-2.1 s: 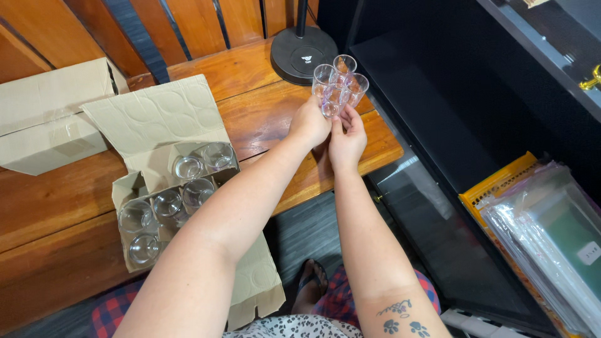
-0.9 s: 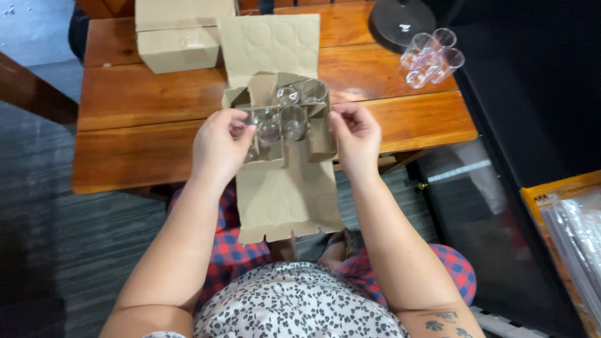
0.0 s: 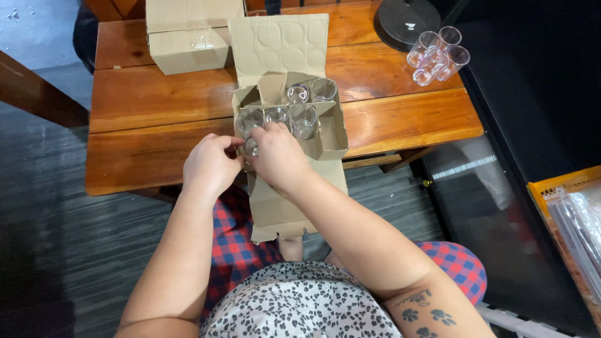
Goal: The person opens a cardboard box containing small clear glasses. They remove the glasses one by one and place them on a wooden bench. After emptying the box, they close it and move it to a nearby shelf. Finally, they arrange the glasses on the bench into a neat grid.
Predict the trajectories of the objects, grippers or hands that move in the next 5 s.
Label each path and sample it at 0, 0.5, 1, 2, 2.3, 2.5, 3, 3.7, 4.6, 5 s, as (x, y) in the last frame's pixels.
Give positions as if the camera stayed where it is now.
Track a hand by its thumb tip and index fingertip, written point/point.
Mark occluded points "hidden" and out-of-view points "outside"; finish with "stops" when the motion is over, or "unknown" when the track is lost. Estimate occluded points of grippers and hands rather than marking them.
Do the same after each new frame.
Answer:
small clear shot glass: (252, 147) (250, 144) (274, 116) (403, 98) (433, 106) (446, 113) (459, 97) (461, 85) stops
left hand: (243, 160)/(240, 145) (242, 156)/(240, 142) (265, 121)/(250, 105) (419, 120)/(403, 91) (444, 127)/(434, 102) (458, 128)/(447, 108) (470, 115)/(456, 96) (468, 95)/(456, 86) (468, 95)/(452, 81) (467, 125)/(454, 112)
right hand: (252, 161)/(255, 138) (245, 158)/(253, 134) (274, 129)/(283, 100) (400, 121)/(422, 101) (429, 121)/(455, 103) (443, 121)/(469, 108) (451, 103)/(475, 95) (452, 92)/(477, 83) (451, 90)/(478, 79) (463, 108)/(485, 98)

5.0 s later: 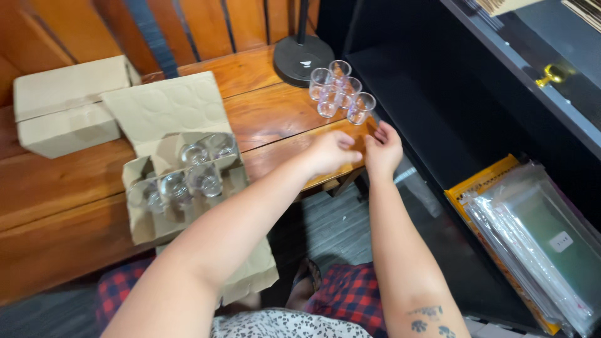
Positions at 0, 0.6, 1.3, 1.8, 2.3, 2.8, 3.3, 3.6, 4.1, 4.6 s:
small clear shot glass: (205, 180) (205, 180) (195, 184) (196, 182) (188, 176) (252, 152) (323, 144) (334, 133) (340, 113) (341, 111)
left hand: (362, 157)/(353, 143) (162, 193)/(156, 178) (178, 204)/(171, 185) (184, 201)/(177, 178) (178, 199)/(170, 167) (249, 170)/(239, 140) (322, 157)/(321, 139) (330, 146)/(330, 136) (337, 129)/(332, 118) (344, 128)/(335, 117)
right hand: (364, 136)/(380, 123) (268, 165)/(272, 159) (197, 201)/(198, 172) (192, 206)/(200, 177) (186, 196)/(193, 168) (240, 173)/(259, 146) (315, 156)/(335, 141) (325, 142)/(344, 130) (335, 126)/(354, 117) (337, 125)/(352, 118)

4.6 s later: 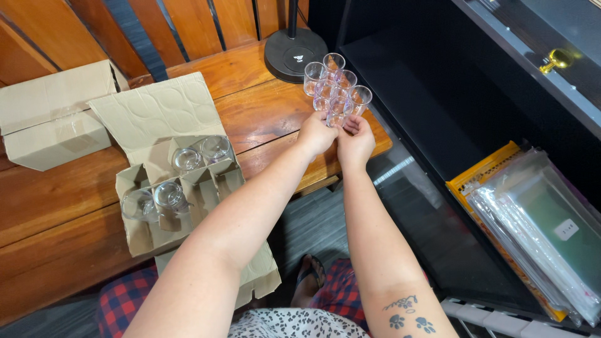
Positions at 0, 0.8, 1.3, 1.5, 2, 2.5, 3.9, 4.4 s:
small clear shot glass: (170, 197) (170, 197) (172, 199) (172, 199) (168, 198) (167, 198) (294, 150) (349, 152)
left hand: (341, 127)/(332, 115) (305, 179)/(295, 149) (175, 222)/(164, 191) (152, 227)/(144, 207) (136, 227)/(133, 210) (134, 223)/(133, 207) (295, 168)/(280, 162) (358, 179)/(342, 149)
right hand: (334, 124)/(349, 116) (296, 156)/(300, 150) (164, 204)/(165, 191) (152, 216)/(148, 200) (149, 230)/(143, 203) (142, 230)/(139, 200) (283, 185)/(307, 158) (337, 169)/(359, 152)

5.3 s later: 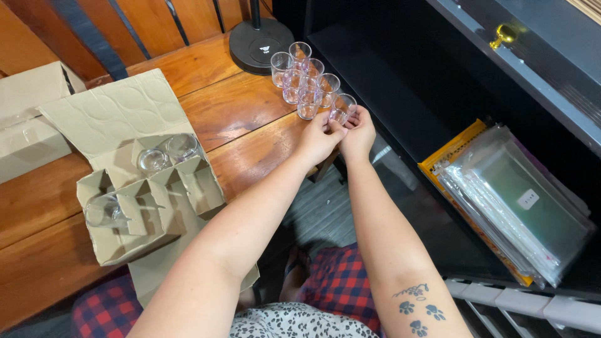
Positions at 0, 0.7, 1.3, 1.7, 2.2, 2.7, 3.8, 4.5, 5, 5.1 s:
small clear shot glass: (106, 212) (106, 212) (106, 212) (106, 212) (101, 216) (102, 215) (113, 191) (278, 134) (315, 120) (315, 117)
left hand: (345, 123)/(334, 112) (352, 130)/(336, 112) (300, 170)/(284, 143) (176, 210)/(160, 179) (76, 244)/(59, 221) (86, 246)/(68, 218) (92, 223)/(73, 196) (274, 153)/(265, 127) (315, 135)/(305, 121) (316, 133)/(305, 122)
right hand: (329, 119)/(347, 107) (329, 122)/(351, 104) (280, 151)/(288, 140) (150, 194)/(151, 180) (98, 239)/(98, 204) (98, 241)/(99, 207) (95, 226)/(95, 186) (266, 154)/(288, 125) (311, 135)/(330, 116) (311, 132)/(329, 117)

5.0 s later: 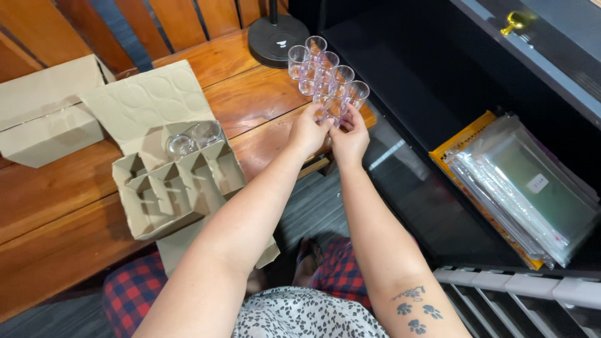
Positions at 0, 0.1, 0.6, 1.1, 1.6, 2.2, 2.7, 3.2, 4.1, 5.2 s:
small clear shot glass: (180, 146) (180, 146) (180, 146) (180, 146) (180, 146) (175, 139) (173, 146) (172, 131) (254, 98) (294, 92)
left hand: (333, 120)/(323, 108) (334, 119)/(323, 109) (337, 117)/(327, 105) (333, 128)/(320, 114) (269, 140)/(262, 125) (160, 146)/(152, 138) (151, 163)/(157, 152) (139, 141)/(141, 132) (254, 106)/(242, 95) (302, 107)/(289, 92)
right hand: (329, 120)/(348, 102) (329, 117)/(347, 103) (330, 114)/(351, 107) (338, 129)/(352, 118) (253, 130)/(256, 123) (165, 144)/(163, 133) (170, 152)/(171, 142) (152, 145)/(155, 119) (244, 119)/(265, 100) (284, 124)/(305, 100)

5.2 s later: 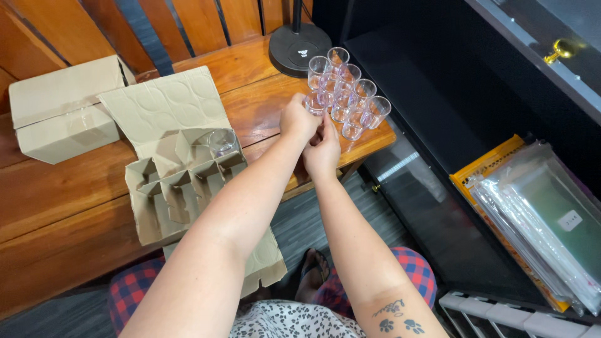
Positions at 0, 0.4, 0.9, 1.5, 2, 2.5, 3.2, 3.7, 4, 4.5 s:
small clear shot glass: (221, 143) (221, 143) (221, 143) (215, 141) (213, 141) (213, 141) (212, 140) (212, 139) (205, 125) (277, 113)
left hand: (323, 120)/(311, 104) (325, 119)/(313, 103) (292, 143)/(283, 130) (211, 152)/(201, 133) (213, 156)/(206, 138) (211, 156)/(207, 138) (207, 154)/(202, 133) (215, 156)/(206, 136) (212, 143)/(199, 117) (283, 129)/(272, 101)
right hand: (303, 137)/(327, 113) (304, 136)/(329, 114) (306, 139)/(311, 130) (224, 149)/(230, 127) (219, 151)/(224, 129) (218, 153)/(221, 132) (221, 150)/(222, 128) (225, 147)/(222, 127) (223, 138)/(221, 107) (285, 124)/(296, 108)

